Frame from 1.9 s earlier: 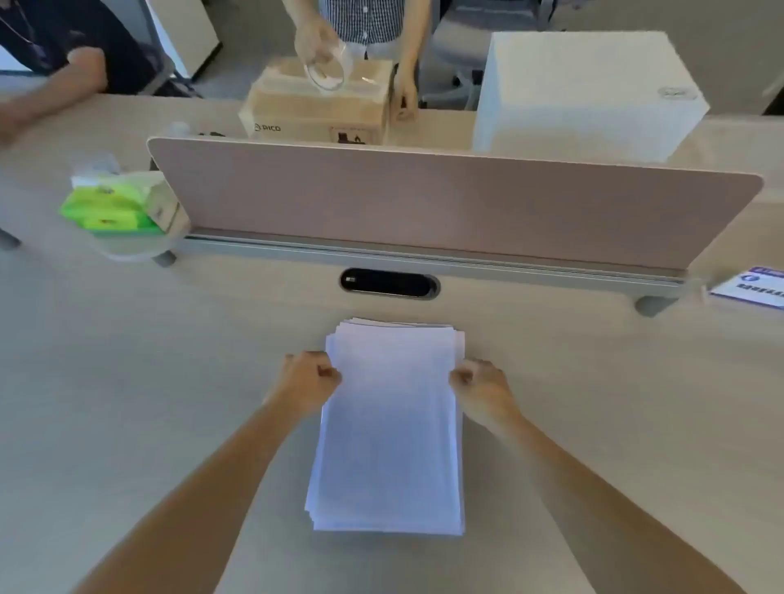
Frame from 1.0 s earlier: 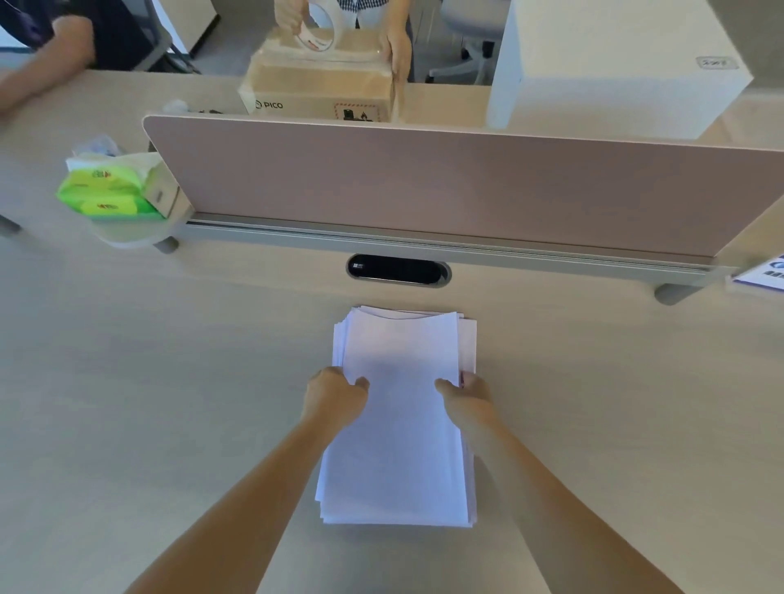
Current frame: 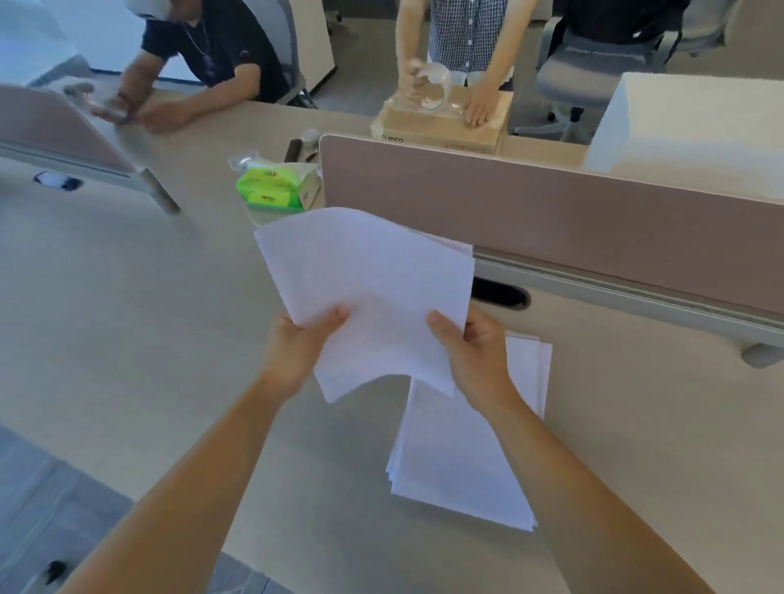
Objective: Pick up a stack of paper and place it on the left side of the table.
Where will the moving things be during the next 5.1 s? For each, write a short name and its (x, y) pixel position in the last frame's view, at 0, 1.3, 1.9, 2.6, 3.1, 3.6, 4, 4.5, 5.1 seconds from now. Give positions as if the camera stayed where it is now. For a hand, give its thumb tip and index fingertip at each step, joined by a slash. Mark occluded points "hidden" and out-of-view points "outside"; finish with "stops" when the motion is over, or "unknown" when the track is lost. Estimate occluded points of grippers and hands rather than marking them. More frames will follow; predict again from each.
stack of white paper: (377, 304) (230, 313) (25, 323) outside outside outside (14, 228) (23, 231) (29, 233)
left hand: (349, 308)/(347, 306) (188, 297)/(186, 307) outside outside outside outside outside outside/(1, 196) (1, 176)/(4, 184)
right hand: (426, 314)/(423, 311) (246, 274)/(234, 284) (21, 265)/(57, 290) outside outside outside (22, 208)/(20, 216) (37, 194)/(31, 199) (34, 194)/(52, 197)

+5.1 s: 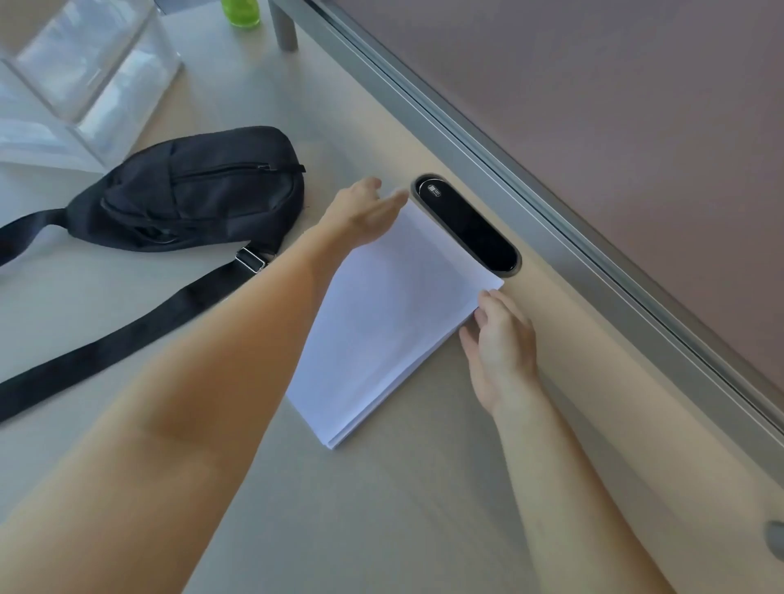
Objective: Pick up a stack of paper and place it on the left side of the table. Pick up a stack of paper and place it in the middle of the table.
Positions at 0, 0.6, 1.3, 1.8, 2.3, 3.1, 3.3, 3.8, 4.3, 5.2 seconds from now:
stack of white paper: (374, 312) (382, 297) (379, 297) (379, 295) (385, 264) stops
left hand: (403, 188)/(376, 182) (309, 256)/(289, 278) (217, 283)/(226, 305) (210, 293)/(203, 312) (210, 331)/(236, 335) unknown
right hand: (477, 300)/(475, 290) (368, 388)/(366, 400) (359, 400)/(367, 407) (360, 385)/(358, 397) (428, 437)/(406, 458) unknown

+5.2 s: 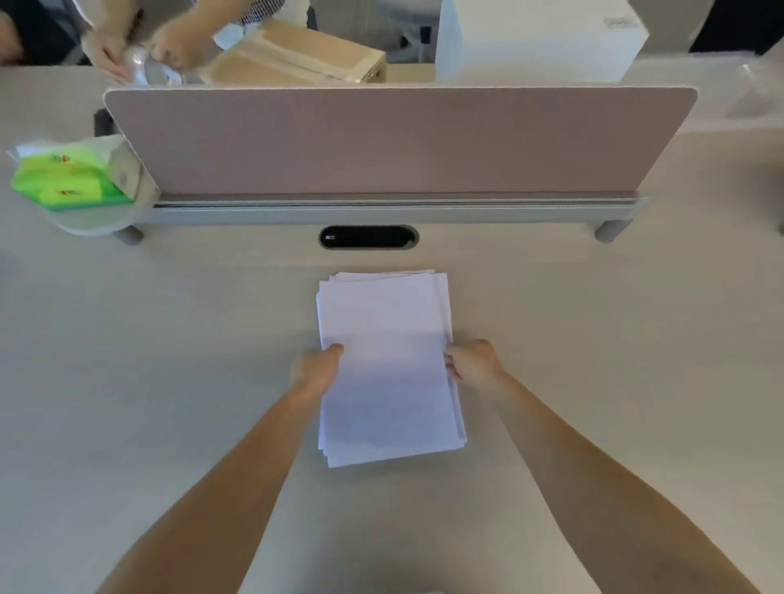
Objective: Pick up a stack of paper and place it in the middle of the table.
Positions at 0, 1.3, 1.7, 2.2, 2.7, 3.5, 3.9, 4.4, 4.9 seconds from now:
stack of white paper: (387, 367) (386, 364) (386, 366) (380, 367) (384, 365) (383, 348) (314, 270) (190, 396) (173, 403)
left hand: (339, 345)/(338, 364) (351, 353)/(335, 362) (349, 351)/(329, 361) (352, 352)/(339, 365) (353, 350)/(337, 359) (342, 318)/(334, 333) (278, 283)/(281, 293) (160, 410)/(143, 420) (129, 436)/(122, 446)
right hand: (443, 355)/(446, 366) (424, 347)/(440, 334) (426, 342)/(430, 347) (411, 358)/(428, 344) (414, 355)/(431, 349) (424, 331)/(413, 321) (364, 287)/(358, 281) (232, 380)/(231, 382) (198, 410)/(219, 386)

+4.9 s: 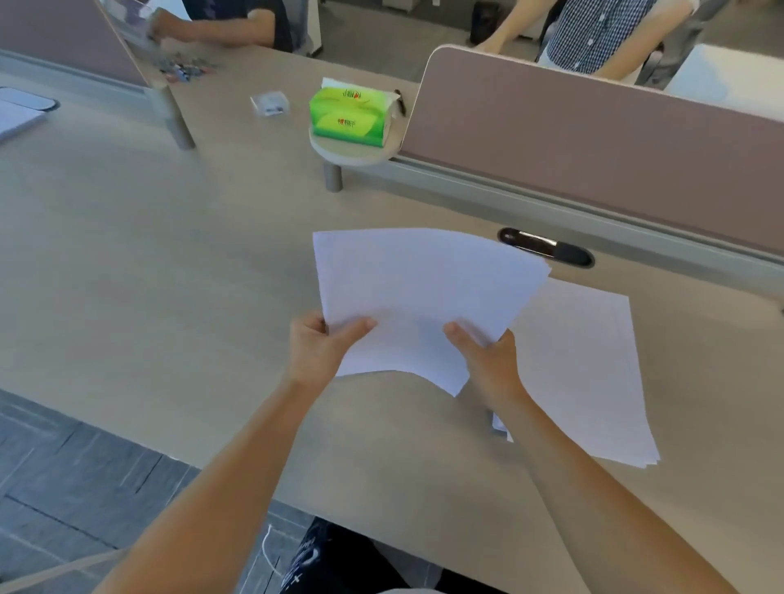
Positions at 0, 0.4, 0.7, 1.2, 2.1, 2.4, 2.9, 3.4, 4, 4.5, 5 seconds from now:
stack of white paper: (414, 309) (410, 313) (415, 285) (436, 237) (338, 195) (229, 195) (98, 202) (76, 202) (94, 193) (164, 206) (166, 205)
left hand: (377, 320)/(363, 329) (371, 323)/(359, 304) (367, 309)/(348, 342) (386, 237)/(366, 282) (277, 186)/(285, 220) (91, 162)/(97, 216) outside outside (37, 154)/(33, 172) (113, 166)/(118, 185) (123, 173)/(120, 192)
right hand: (443, 320)/(452, 310) (442, 319)/(448, 309) (440, 300)/(445, 299) (509, 209)/(503, 189) (410, 158)/(392, 178) (295, 146)/(273, 156) (131, 131)/(126, 140) (111, 149)/(117, 180) (121, 162)/(127, 190) (185, 178)/(194, 197) (190, 183)/(189, 192)

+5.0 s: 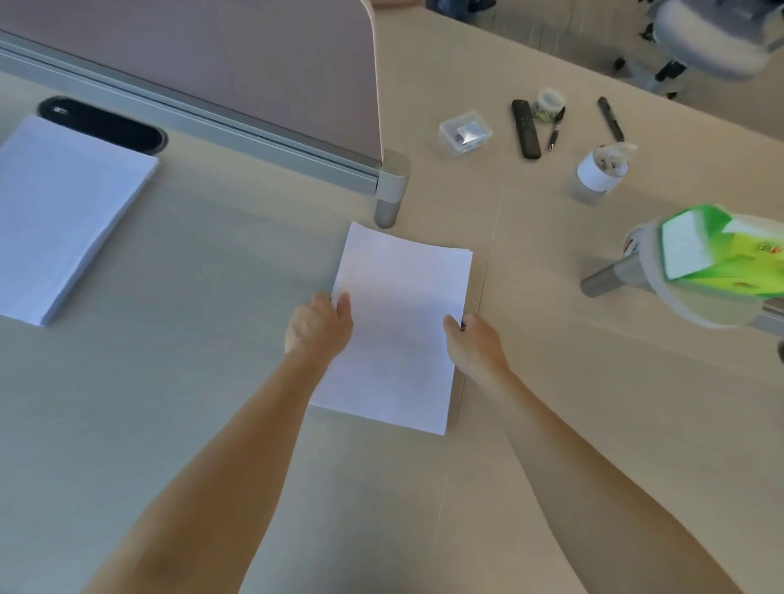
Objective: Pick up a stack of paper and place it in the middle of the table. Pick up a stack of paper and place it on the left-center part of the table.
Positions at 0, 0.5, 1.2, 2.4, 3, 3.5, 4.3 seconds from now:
stack of white paper: (394, 328) (394, 325) (395, 334) (394, 309) (355, 268) stops
left hand: (342, 294)/(324, 308) (352, 252)/(334, 257) (370, 223)/(368, 234) (324, 335)/(302, 350) (738, 554)/(727, 578) outside outside
right hand: (451, 317)/(461, 338) (465, 307)/(467, 318) (469, 279)/(458, 273) (442, 401)/(433, 396) outside outside outside

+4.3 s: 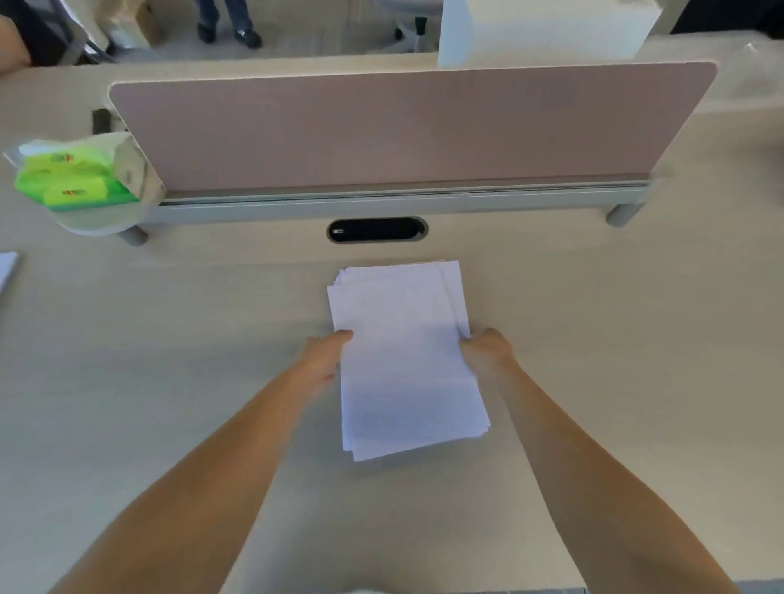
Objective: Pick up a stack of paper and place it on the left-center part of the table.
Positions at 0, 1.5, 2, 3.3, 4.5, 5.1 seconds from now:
stack of white paper: (402, 358) (400, 353) (404, 351) (137, 397) (136, 425) (143, 426)
left hand: (355, 332)/(348, 343) (367, 336)/(356, 343) (360, 322)/(338, 343) (65, 414)/(64, 377) (66, 454)/(63, 414) (71, 460)/(84, 413)
right hand: (460, 340)/(462, 350) (433, 331)/(443, 335) (453, 335)/(442, 327) (175, 388)/(158, 393) (149, 428)/(176, 392) (156, 439)/(182, 398)

